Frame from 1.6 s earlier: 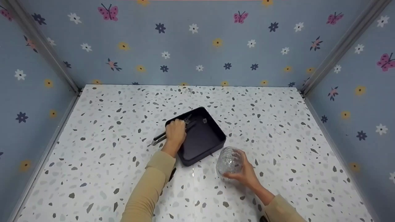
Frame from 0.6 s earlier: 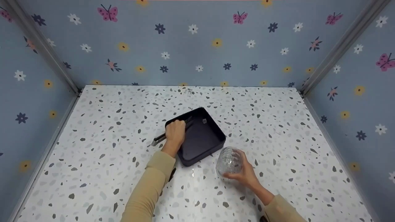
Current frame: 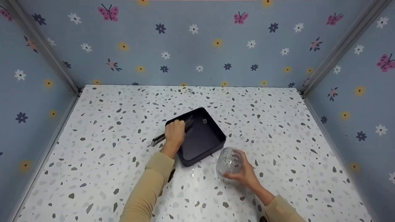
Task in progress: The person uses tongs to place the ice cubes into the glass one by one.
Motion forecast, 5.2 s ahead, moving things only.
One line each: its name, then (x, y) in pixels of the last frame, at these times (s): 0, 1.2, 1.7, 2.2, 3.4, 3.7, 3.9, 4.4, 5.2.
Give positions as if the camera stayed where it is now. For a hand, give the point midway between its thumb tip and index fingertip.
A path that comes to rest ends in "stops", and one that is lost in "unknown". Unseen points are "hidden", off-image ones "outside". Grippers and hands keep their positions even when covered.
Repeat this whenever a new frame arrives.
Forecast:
metal tongs: (173, 132) (178, 131) (183, 134) (190, 139) (202, 153) (202, 154) (204, 154) (200, 152) (192, 143)
clear ice cube: (190, 121) (202, 116) (210, 118) (219, 122) (235, 139) (236, 141) hidden hidden hidden
left hand: (177, 124) (183, 125) (190, 126) (198, 131) (211, 145) (212, 146) (213, 146) (209, 144) (199, 134)

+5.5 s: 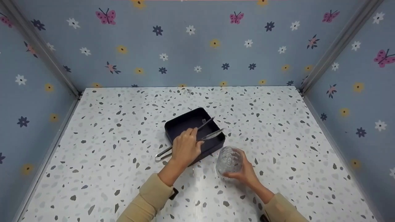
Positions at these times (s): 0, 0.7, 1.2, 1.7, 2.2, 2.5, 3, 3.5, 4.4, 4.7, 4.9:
metal tongs: (188, 141) (184, 136) (183, 134) (184, 133) (183, 131) (183, 130) stops
left hand: (196, 132) (190, 129) (188, 128) (189, 127) (187, 126) stops

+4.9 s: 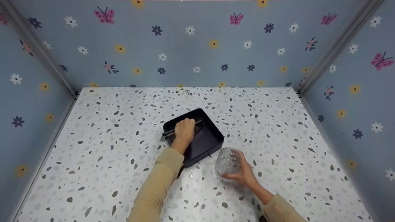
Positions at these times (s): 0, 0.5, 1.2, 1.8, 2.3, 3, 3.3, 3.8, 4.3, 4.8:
metal tongs: (183, 128) (183, 128) (184, 132) (189, 137) (193, 144) (196, 152) (197, 152) (198, 153) (196, 156) (194, 160)
clear ice cube: (201, 121) (204, 119) (210, 121) (218, 126) (226, 135) (230, 143) hidden hidden hidden hidden
left hand: (187, 124) (185, 125) (189, 126) (196, 132) (201, 139) (204, 148) (205, 147) (207, 146) (206, 147) (203, 149)

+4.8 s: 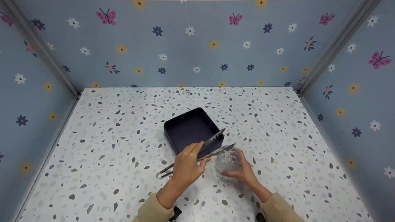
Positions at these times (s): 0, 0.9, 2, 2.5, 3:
metal tongs: (194, 157) (168, 154) (144, 164) stops
left hand: (202, 147) (171, 141) (145, 150) (145, 153) (146, 154)

